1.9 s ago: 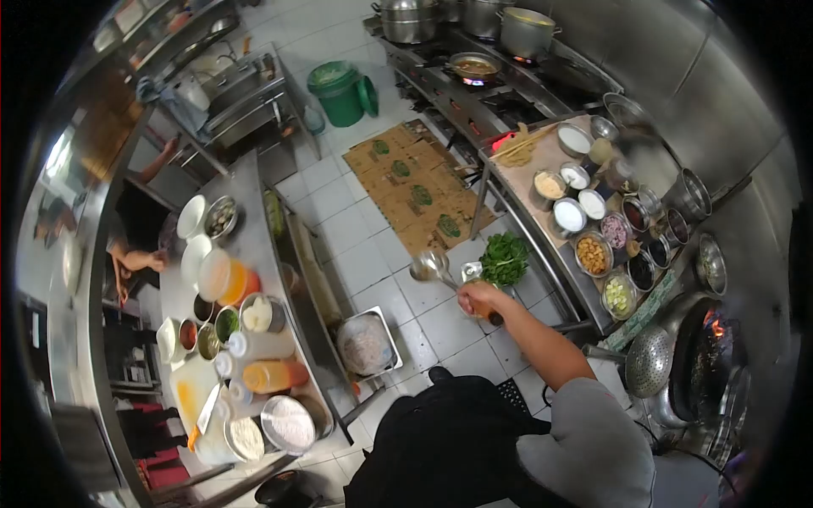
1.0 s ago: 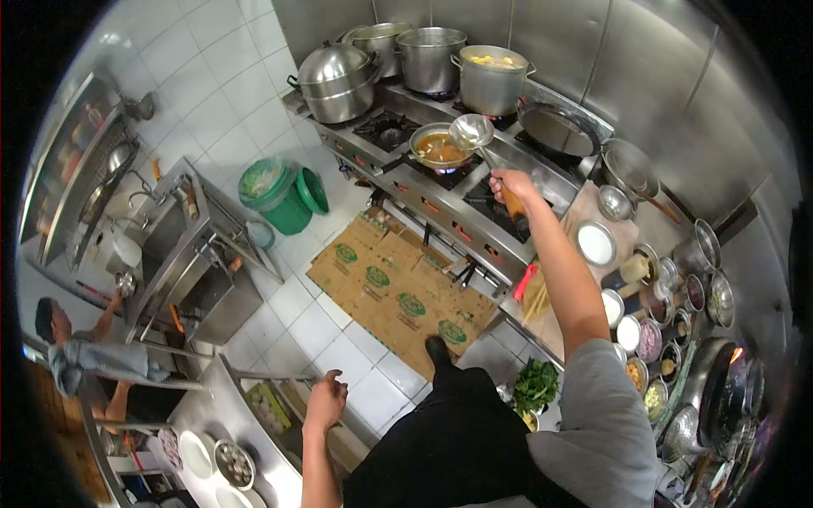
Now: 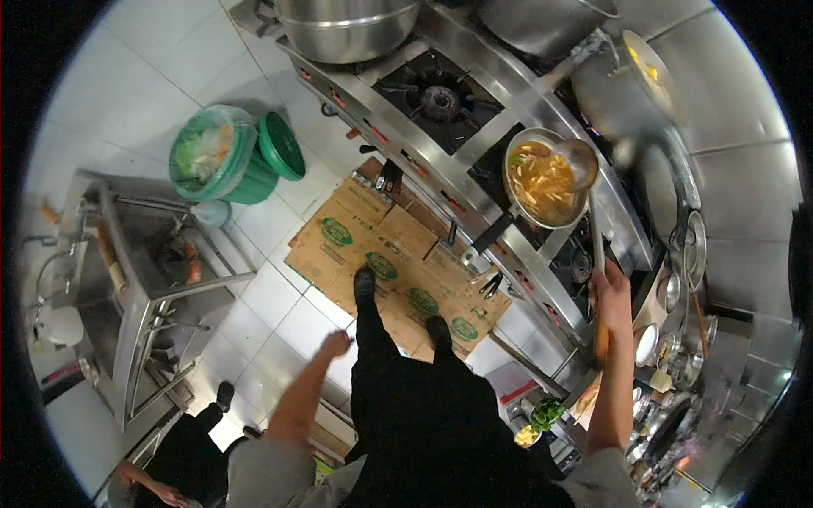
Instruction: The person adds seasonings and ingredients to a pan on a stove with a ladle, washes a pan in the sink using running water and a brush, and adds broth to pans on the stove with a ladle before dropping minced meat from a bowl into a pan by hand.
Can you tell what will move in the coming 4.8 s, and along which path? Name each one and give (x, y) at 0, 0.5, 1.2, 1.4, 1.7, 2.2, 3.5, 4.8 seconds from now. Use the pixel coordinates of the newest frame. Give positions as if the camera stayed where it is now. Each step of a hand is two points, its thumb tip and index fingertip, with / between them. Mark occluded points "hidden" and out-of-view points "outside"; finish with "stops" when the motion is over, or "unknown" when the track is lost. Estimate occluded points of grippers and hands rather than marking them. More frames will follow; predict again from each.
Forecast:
steel ladle with wooden handle: (594, 235) (579, 227) (630, 243) (618, 244) (605, 227) (84, 259) (68, 272) (87, 266)
silver frying pan with black handle: hidden hidden hidden (428, 236) (329, 290) (124, 374) (78, 334) (79, 331)
left hand: (353, 337)/(344, 340) (425, 239)/(414, 240) (449, 244)/(444, 248) (406, 290)/(398, 296) (322, 374)/(310, 381) (196, 436)/(198, 448) (106, 361)/(112, 371) (110, 365)/(112, 375)
right hand: (596, 271)/(593, 260) (540, 299)/(556, 289) (586, 305)/(607, 300) (577, 297)/(595, 287) (566, 287)/(573, 270) (104, 277)/(105, 264) (80, 278)/(76, 265) (101, 271)/(93, 260)

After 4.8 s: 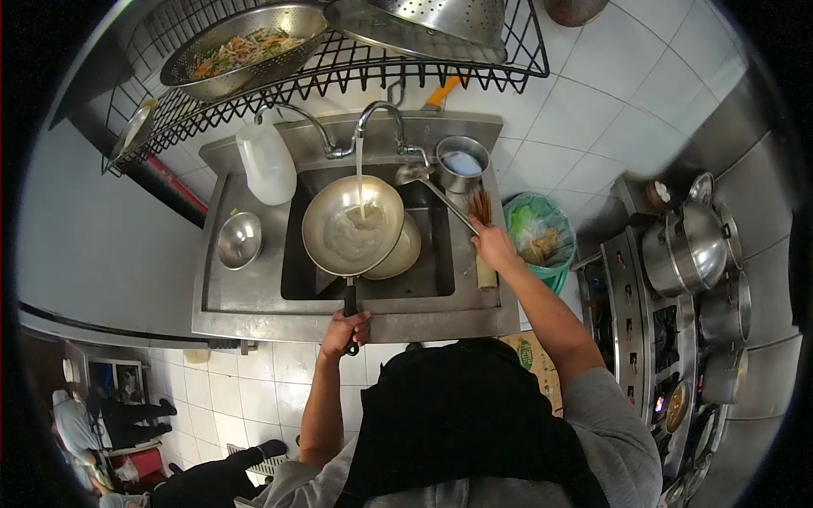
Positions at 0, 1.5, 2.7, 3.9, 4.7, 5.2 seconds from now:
steel ladle with wooden handle: (451, 206) (455, 208) (483, 266) (461, 245) (443, 207) (449, 198)
silver frying pan with black handle: (353, 226) (352, 228) (369, 206) (364, 210) (348, 225) (343, 230)
left hand: (367, 314)/(355, 324) (368, 315)/(357, 326) (362, 278)/(353, 292) (366, 306)/(355, 316) (369, 308)/(363, 323) (371, 311)/(368, 324)
right hand: (476, 240)/(472, 217) (481, 241)/(478, 217) (513, 313)/(512, 286) (482, 276)/(481, 255) (468, 239)/(464, 218) (478, 227)/(471, 207)

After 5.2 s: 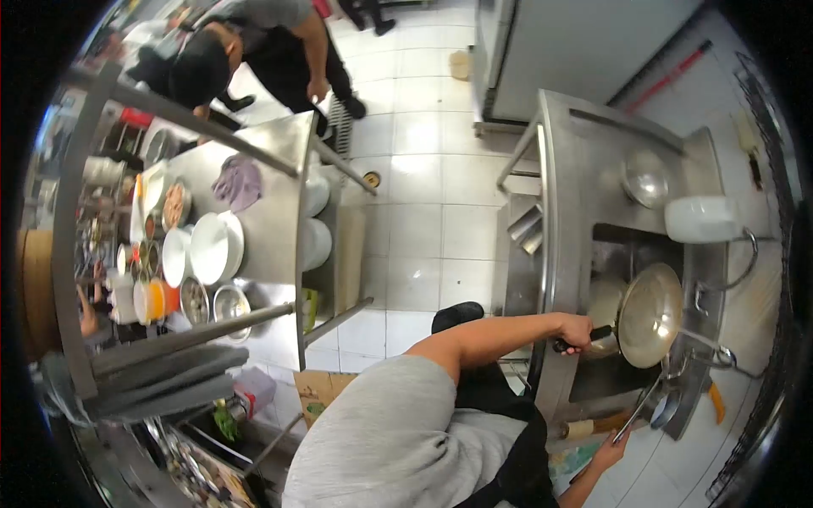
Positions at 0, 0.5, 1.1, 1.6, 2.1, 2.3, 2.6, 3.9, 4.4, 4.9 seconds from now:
steel ladle with wooden handle: (642, 404) (637, 408) (665, 445) outside (332, 492) (299, 480) (257, 476) outside stops
silver frying pan with black handle: (649, 315) (650, 317) (659, 336) (626, 451) outside outside outside stops
red long-neck lighter: hidden hidden hidden hidden hidden hidden hidden (253, 487) (245, 491) outside
left hand: (585, 352)/(575, 349) (586, 356)/(578, 350) (584, 354)/(579, 349) (549, 426)/(550, 419) outside outside outside (389, 502)/(386, 491) outside/(434, 505) outside
right hand: (615, 431)/(631, 426) (614, 436)/(631, 430) (642, 479)/(658, 467) outside (303, 490)/(308, 494) (280, 479)/(280, 479) (253, 475)/(251, 474) (254, 495)/(254, 498) (253, 503)/(250, 502) outside

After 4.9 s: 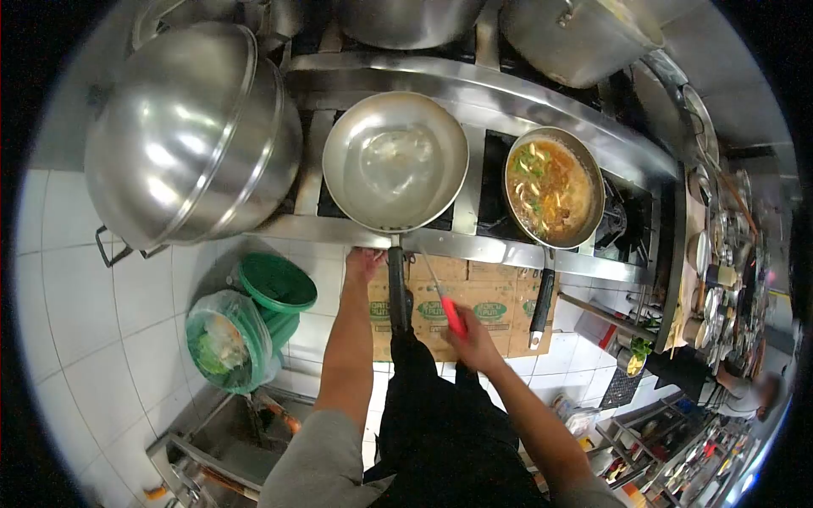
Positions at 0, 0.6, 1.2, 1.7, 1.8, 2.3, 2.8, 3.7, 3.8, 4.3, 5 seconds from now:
red long-neck lighter: (450, 310) (407, 225) (639, 386) (677, 321) (677, 321) (677, 321) (677, 321) (677, 321) (677, 321) (677, 321) hidden
steel mixing bowl: hidden hidden outside outside outside outside (552, 507) (415, 166) (406, 148) outside (313, 412)
batch of clams: hidden hidden outside outside outside outside (550, 507) (416, 166) (407, 162) (395, 172) (395, 172)
left hand: (363, 238)/(370, 238) (402, 273)/(400, 281) (331, 257)/(323, 256) (656, 309)/(654, 286) (646, 363)/(648, 348) (570, 444)/(573, 431) (529, 478)/(527, 467) (312, 406)/(308, 409) (316, 404)/(315, 409) (342, 418)/(343, 417) (399, 462)/(397, 461)
right hand: (447, 328)/(453, 305) (411, 236)/(410, 239) (643, 400)/(654, 395) (684, 350)/(692, 348) (648, 376)/(651, 372) outside outside (447, 182)/(457, 141) (449, 157)/(440, 113) (573, 43)/outside (318, 424)/(326, 423)

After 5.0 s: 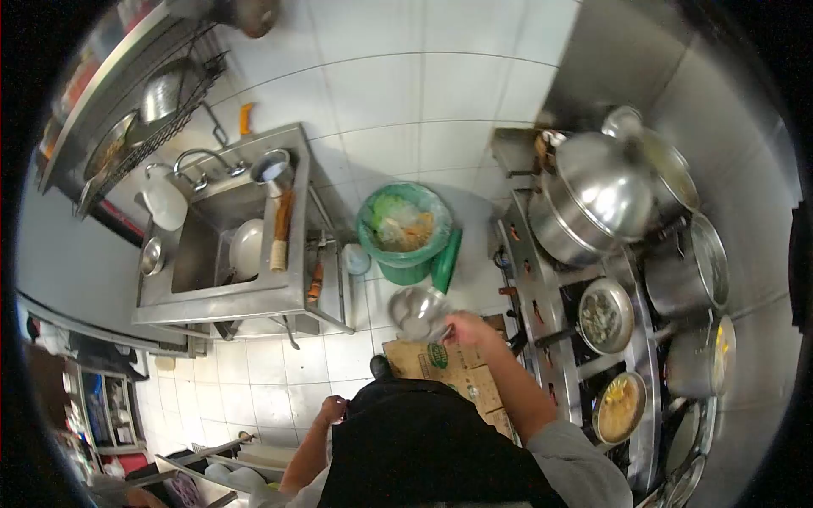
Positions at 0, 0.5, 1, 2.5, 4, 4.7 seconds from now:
worn frying pan with black handle: (249, 248) (249, 248) (249, 248) (242, 241) (221, 237) (185, 221)
steel mixing bowl: (418, 314) (318, 276) (156, 276) (150, 251) stops
bamboo wok brush: (281, 229) (281, 229) (280, 229) (252, 262) (242, 226) (202, 251)
left hand: (348, 405)/(345, 402) (261, 316)/(272, 316) (147, 288)/(154, 285) (232, 274)/(230, 287) (218, 261)/(216, 268) (180, 273)/(180, 279)
right hand: (442, 319)/(436, 326) (337, 273)/(337, 268) (264, 263)/(267, 243) (243, 256)/(251, 254) (227, 223)/(235, 218) (200, 248)/(206, 246)

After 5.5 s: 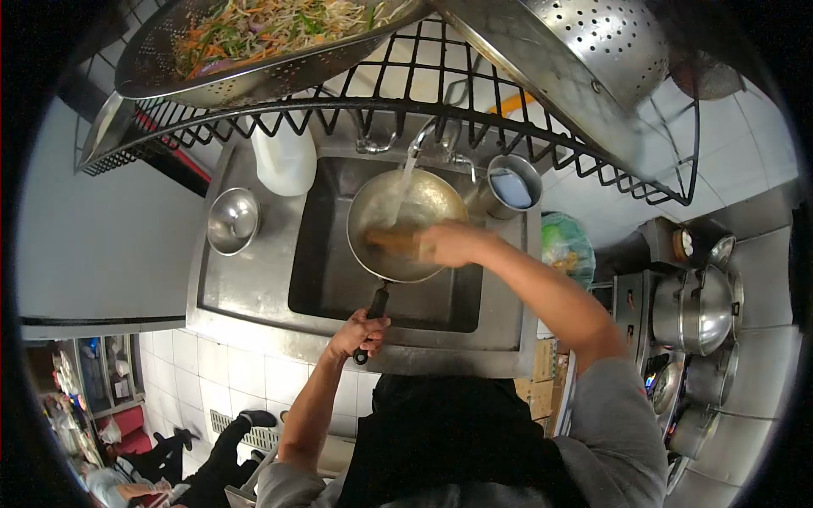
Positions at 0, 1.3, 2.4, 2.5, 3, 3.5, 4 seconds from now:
worn frying pan with black handle: (406, 225) (374, 222) (413, 221) (410, 220) (402, 219) stops
bamboo wok brush: (400, 243) (413, 235) (415, 248) (426, 224) (414, 229) (413, 219) (426, 216)
left hand: (387, 322)/(379, 323) (355, 320)/(350, 319) (395, 322)/(389, 321) (395, 317)/(389, 318) (392, 316)/(386, 317) (391, 316)/(386, 316) (385, 319)/(380, 320)
right hand: (434, 261)/(437, 249) (422, 264)/(422, 251) (441, 271)/(451, 276) (438, 254)/(443, 252) (430, 250)/(439, 244) (433, 252)/(440, 252) (437, 232)/(443, 219)

